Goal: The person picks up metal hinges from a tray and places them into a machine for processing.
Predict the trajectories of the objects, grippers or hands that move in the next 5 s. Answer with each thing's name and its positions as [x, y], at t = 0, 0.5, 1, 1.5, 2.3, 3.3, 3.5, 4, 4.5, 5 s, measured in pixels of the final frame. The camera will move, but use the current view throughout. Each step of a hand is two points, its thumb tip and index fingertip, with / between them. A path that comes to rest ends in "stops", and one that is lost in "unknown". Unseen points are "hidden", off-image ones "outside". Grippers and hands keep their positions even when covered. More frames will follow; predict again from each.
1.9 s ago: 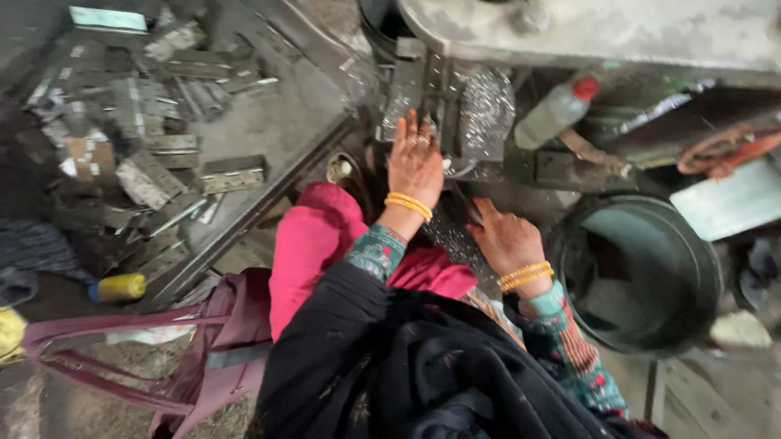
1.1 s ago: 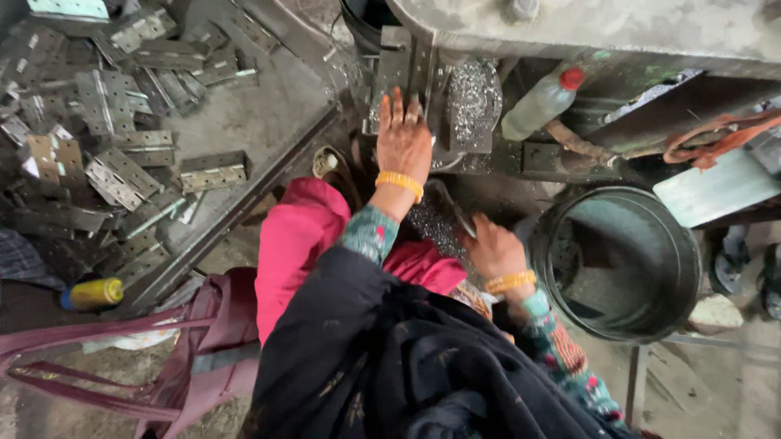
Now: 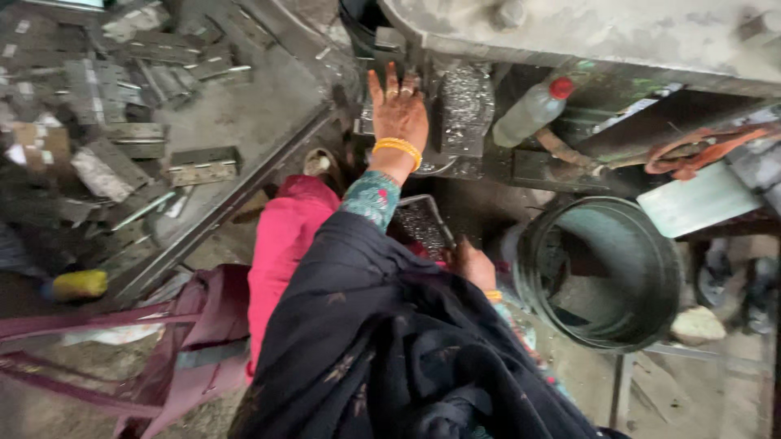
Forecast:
bent metal lever handle: [442, 227] [450, 223] [447, 221] [441, 213] [444, 231] [445, 229] [448, 215] [444, 203] [443, 201] [437, 203]
steel hinge: [412, 78] [397, 160] [410, 126] [406, 125] [414, 110] [404, 94] hidden hidden hidden hidden
steel hinge: hidden hidden hidden hidden hidden hidden hidden [197, 74] [269, 113] [268, 123]
left hand: [414, 103]/[413, 88] [410, 192]/[410, 171] [410, 147]/[407, 132] [413, 151]/[408, 126] [417, 132]/[411, 110] [412, 121]/[407, 99] [379, 125]/[374, 97] [236, 101]/[222, 74] [282, 132]/[272, 120] [275, 140]/[251, 115]
right hand: [444, 251]/[457, 244] [462, 223]/[470, 210] [461, 217]/[469, 209] [444, 230]/[463, 206] [448, 254]/[462, 240] [449, 256]/[464, 247] [461, 227]/[472, 210] [459, 192]/[469, 185] [454, 199]/[464, 192] [453, 204]/[461, 193]

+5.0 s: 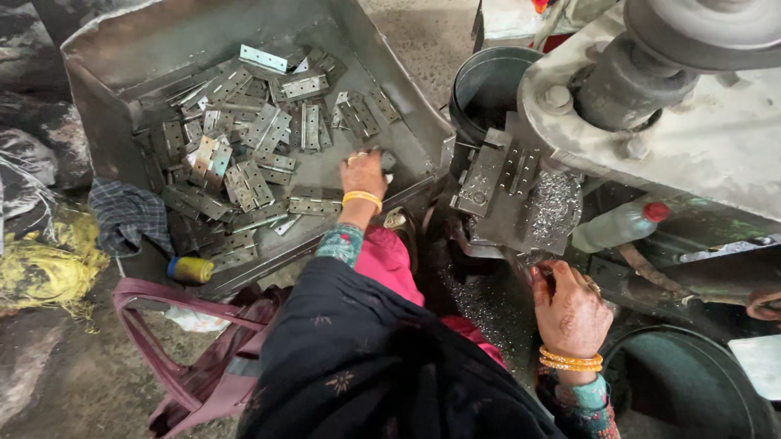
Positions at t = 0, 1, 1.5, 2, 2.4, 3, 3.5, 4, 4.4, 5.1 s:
bent metal lever handle: [522, 271] [531, 272] [527, 269] [527, 279] [511, 305] [512, 295] [517, 295] [510, 294] [514, 287] [517, 288]
steel hinge: [383, 161] [377, 162] [417, 176] [508, 216] [507, 203] [513, 190] [517, 181] [526, 173] [515, 199] [515, 215]
left hand: [383, 176]/[372, 151] [376, 174]/[362, 163] [415, 185]/[414, 167] [506, 238]/[511, 211] [509, 217]/[510, 195] [511, 214]/[510, 197] [512, 200]/[512, 189] [522, 190]/[523, 175] [520, 229]/[514, 199] [510, 232]/[504, 214]
right hand: [538, 277]/[548, 269] [543, 271]/[553, 270] [534, 278]/[547, 275] [518, 302]/[540, 280] [510, 326]/[530, 313] [515, 319]/[531, 317] [520, 322]/[535, 312] [508, 320]/[523, 316] [517, 311]/[533, 302] [516, 317]/[532, 309]

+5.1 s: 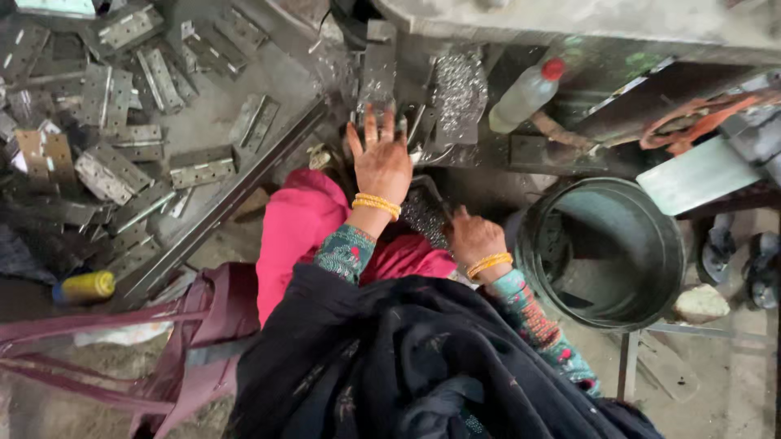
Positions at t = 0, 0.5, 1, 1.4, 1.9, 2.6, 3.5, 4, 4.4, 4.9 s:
steel hinge: [411, 126] [412, 99] [404, 85] [412, 85] [406, 83] hidden hidden hidden hidden hidden
steel hinge: [254, 123] [254, 123] [254, 123] [254, 123] [254, 123] [250, 122] [367, 105] [406, 106] [401, 102] [402, 88]
left hand: [411, 146]/[401, 129] [417, 127]/[404, 109] [409, 117]/[410, 89] [416, 121]/[409, 95] [406, 110]/[403, 91] [282, 129]/[269, 123] [355, 109]/[353, 93] [419, 126]/[410, 104] [419, 128]/[403, 97] [408, 118]/[405, 108]
right hand: [446, 229]/[459, 214] [444, 230]/[461, 223] [452, 233]/[457, 208] [442, 226]/[455, 217] [453, 225]/[464, 208] [447, 225]/[463, 206] [450, 219]/[464, 199] [454, 225]/[466, 209] [450, 235]/[464, 225] [451, 234]/[464, 224]

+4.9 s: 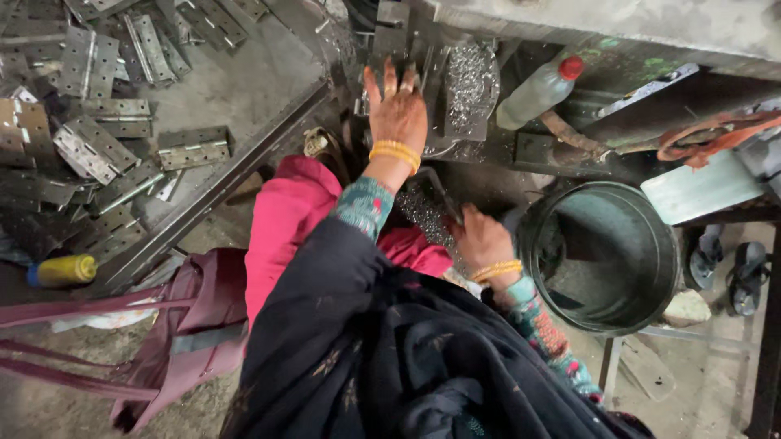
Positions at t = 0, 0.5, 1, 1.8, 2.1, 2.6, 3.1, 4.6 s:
bent metal lever handle: [444, 199] [444, 197] [457, 179] [457, 182] [447, 204] [444, 200] [444, 206] [443, 216]
steel hinge: [415, 76] [416, 61] [416, 113] [427, 96] [422, 83] [417, 79] [418, 87] [419, 69]
left hand: [414, 107]/[411, 97] [416, 87]/[418, 67] [420, 147]/[411, 118] [421, 120]/[415, 98] [417, 112]/[414, 89] [413, 118]/[406, 96] [413, 115]/[411, 93] [423, 94]/[416, 76]
right hand: [451, 229]/[464, 218] [447, 225]/[461, 219] [464, 193]/[473, 175] [449, 206]/[468, 180] [447, 227]/[463, 214] [444, 224]/[459, 219] [444, 228]/[457, 221] [448, 234]/[463, 225]

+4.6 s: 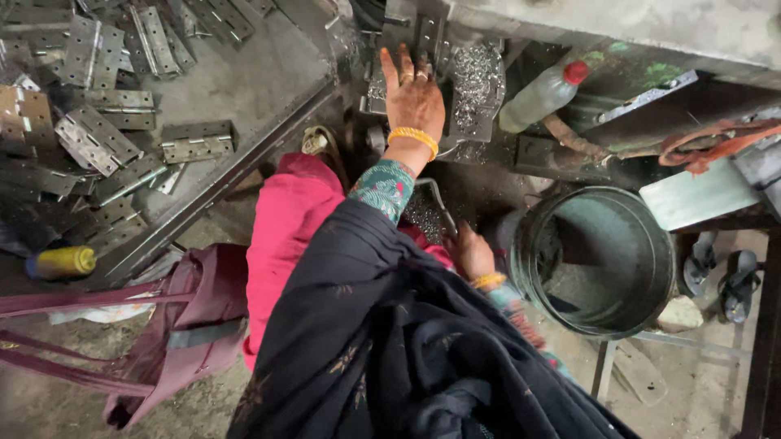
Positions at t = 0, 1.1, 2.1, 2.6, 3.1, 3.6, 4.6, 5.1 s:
bent metal lever handle: [444, 212] [400, 132] [428, 210] [412, 230] [435, 250] [435, 250] [439, 210] [440, 205]
steel hinge: [223, 17] outside [238, 58] [416, 184] [413, 199] [432, 185] [411, 96] [415, 75]
steel hinge: hidden [253, 32] [223, 94] stops
left hand: [430, 89]/[423, 71] [258, 33]/[235, 4] [262, 71]/[248, 54] [435, 183]/[429, 156] [439, 192]/[439, 177] [449, 227]/[441, 176] [409, 112]/[408, 78] [417, 101]/[414, 81]
right hand: [445, 231]/[460, 223] [469, 167]/[482, 158] [446, 204]/[458, 184] [440, 207]/[450, 169] [440, 209]/[450, 174] [467, 201]/[462, 182] [443, 235]/[458, 219] [438, 226]/[453, 219]

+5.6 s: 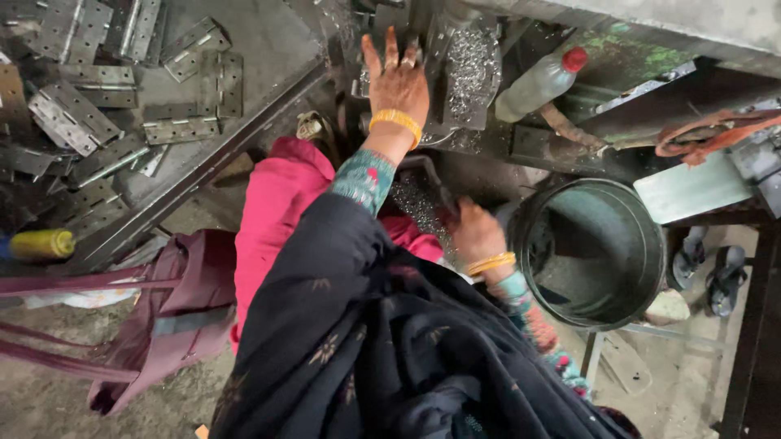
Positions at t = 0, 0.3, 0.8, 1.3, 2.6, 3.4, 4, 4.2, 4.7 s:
steel hinge: [417, 49] [421, 38] [421, 32] [439, 60] [418, 80] [421, 76] [413, 70] [412, 69] [416, 51]
left hand: [416, 78]/[417, 54] [420, 63]/[418, 33] [417, 55]/[416, 28] [443, 94]/[436, 65] [410, 102]/[407, 78] [412, 106]/[405, 87] [406, 99]/[402, 80] [409, 96]/[407, 92] [412, 79]/[409, 66]
right hand: [446, 214]/[459, 206] [438, 214]/[452, 210] [434, 217]/[453, 204] [459, 183]/[464, 174] [441, 219]/[456, 207] [444, 212]/[459, 193] [436, 218]/[451, 210] [449, 211]/[462, 195] [447, 218]/[459, 198]

